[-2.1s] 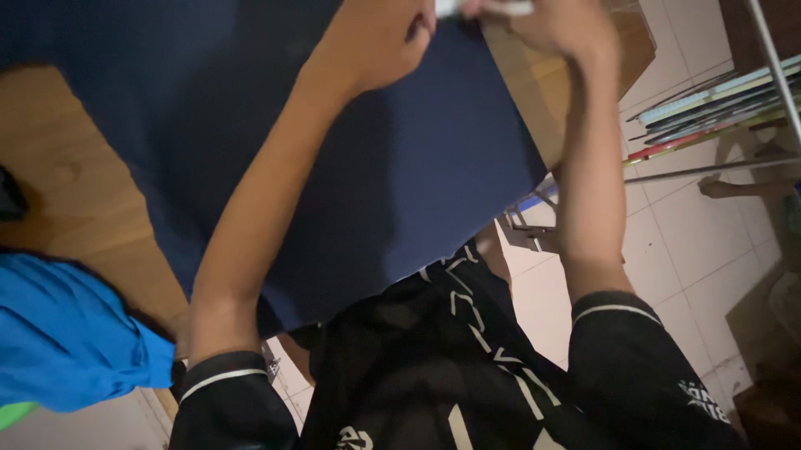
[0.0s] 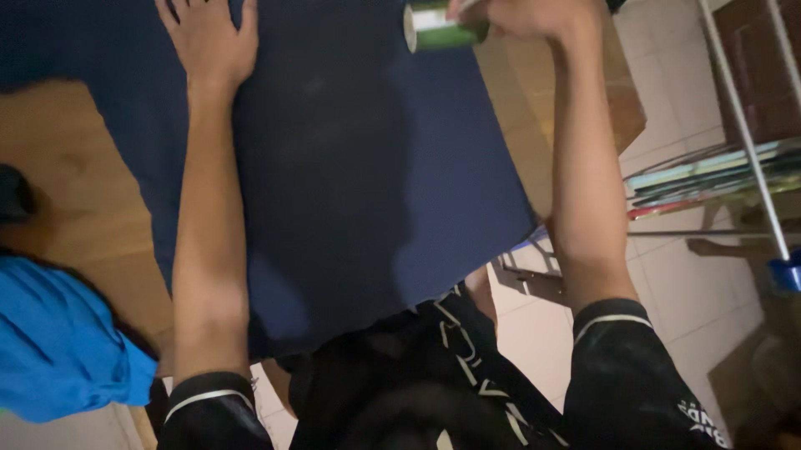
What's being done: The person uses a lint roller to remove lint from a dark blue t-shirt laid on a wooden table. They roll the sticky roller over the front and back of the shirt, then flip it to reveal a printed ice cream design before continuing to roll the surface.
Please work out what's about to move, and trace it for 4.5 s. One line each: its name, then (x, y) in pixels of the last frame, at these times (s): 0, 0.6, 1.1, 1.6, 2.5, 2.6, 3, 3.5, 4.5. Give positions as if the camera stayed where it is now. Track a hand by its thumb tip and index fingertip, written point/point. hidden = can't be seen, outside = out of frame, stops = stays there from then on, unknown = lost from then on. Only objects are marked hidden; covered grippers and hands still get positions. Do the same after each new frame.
green lint roller with white handle: (447, 22) (448, 45) outside (416, 44) outside outside outside outside outside
right hand: (472, 17)/(454, 12) (494, 41)/(455, 39) outside (454, 27)/(421, 24) outside outside outside outside outside

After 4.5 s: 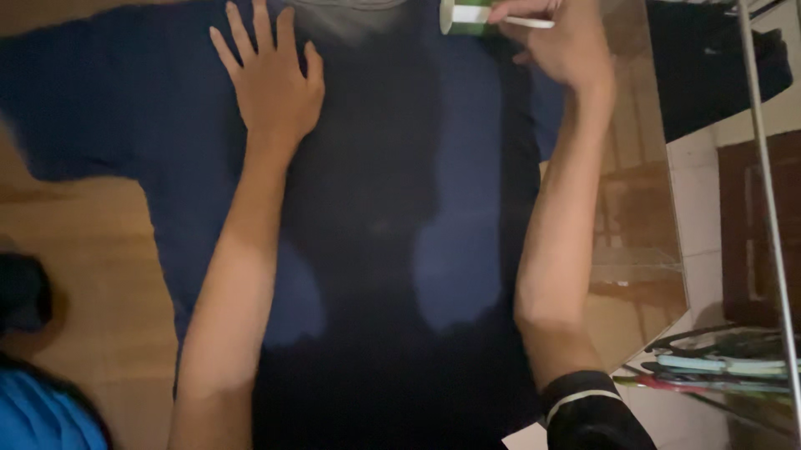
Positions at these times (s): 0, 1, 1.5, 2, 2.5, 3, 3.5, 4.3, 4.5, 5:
green lint roller with white handle: (471, 15) (442, 10) (414, 82) (385, 42) (358, 20) (396, 69) (436, 103) (472, 100) (474, 48) (474, 88)
left hand: (309, 49)/(284, 13) (315, 51)/(291, 15) (315, 52)/(288, 9) (316, 53)/(290, 11) (302, 40)/outside (340, 56)/(328, 16) (354, 68)/(350, 28) (363, 78)/(356, 37) stops
right hand: (504, 22)/(495, 15) (475, 16)/(465, 5) (444, 74)/(420, 65) (421, 47)/(400, 36) (392, 43)/(367, 30) (432, 62)/(411, 58) (469, 81)/(444, 77) (512, 68)/(484, 61) (508, 37)/(494, 29) (524, 63)/(484, 52)

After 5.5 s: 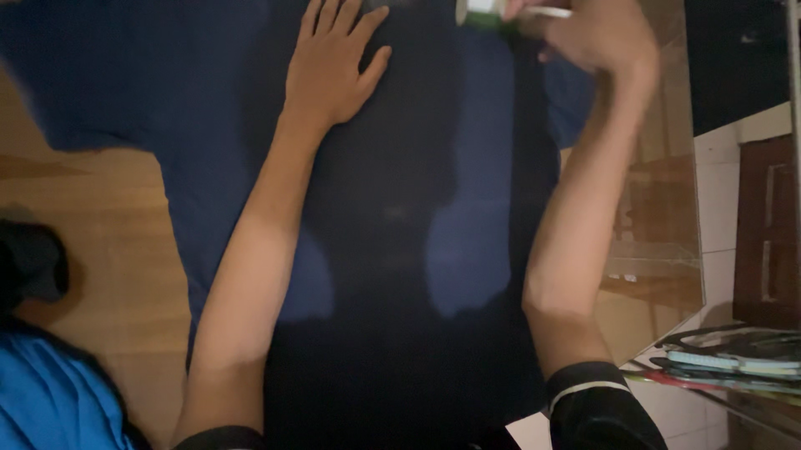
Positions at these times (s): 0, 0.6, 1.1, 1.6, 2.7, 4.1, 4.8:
green lint roller with white handle: (488, 11) (508, 25) (534, 213) (528, 178) (439, 17) (609, 94) (635, 112)
dark blue t-shirt with ice cream print: (363, 194) (363, 194) (363, 194) (363, 194) (363, 194) (363, 194) (328, 242)
right hand: (524, 19)/(519, 8) (500, 59)/(503, 39) (532, 277)/(535, 254) (535, 222)/(530, 200) (481, 32)/(464, 24) (617, 159)/(602, 132) (625, 177)/(628, 148)

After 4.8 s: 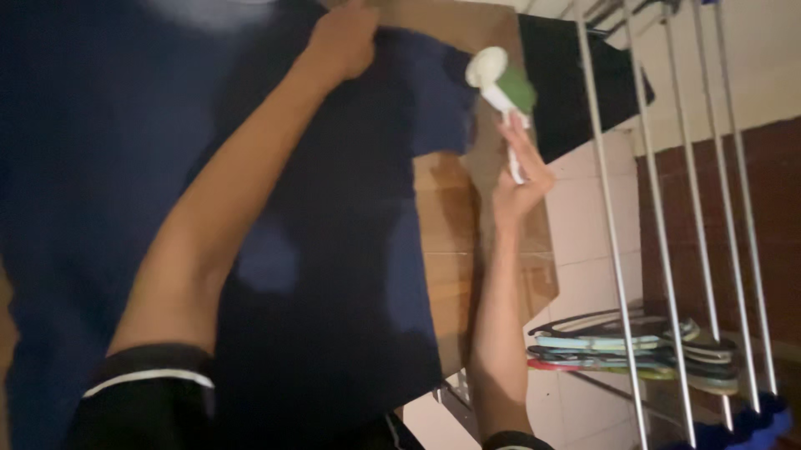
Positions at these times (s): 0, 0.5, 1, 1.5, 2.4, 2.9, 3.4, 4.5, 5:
green lint roller with white handle: (503, 90) (456, 67) (439, 12) (421, 7) stops
dark blue t-shirt with ice cream print: (238, 219) (222, 218) (174, 217) (152, 229) (38, 321) (63, 408) (232, 244) (243, 185) (244, 172)
left hand: (363, 40)/(366, 31) (277, 77)/(273, 69) (123, 113)/(106, 108) outside (6, 110)/outside outside (69, 43)/(102, 31) (195, 32)/(159, 8) unknown
right hand: (509, 152)/(503, 123) (476, 117)/(461, 100) (457, 103)/(429, 55) (234, 16)/outside (285, 91)/(283, 79) (519, 290)/(533, 265) (414, 81)/(412, 55) (308, 47)/(325, 15) (311, 30)/(340, 2)

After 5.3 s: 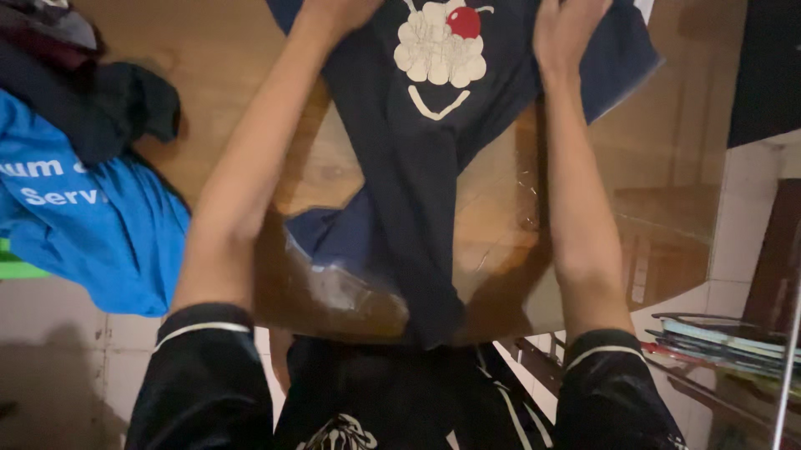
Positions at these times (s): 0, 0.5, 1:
dark blue t-shirt with ice cream print: (409, 146) (377, 171) (378, 251)

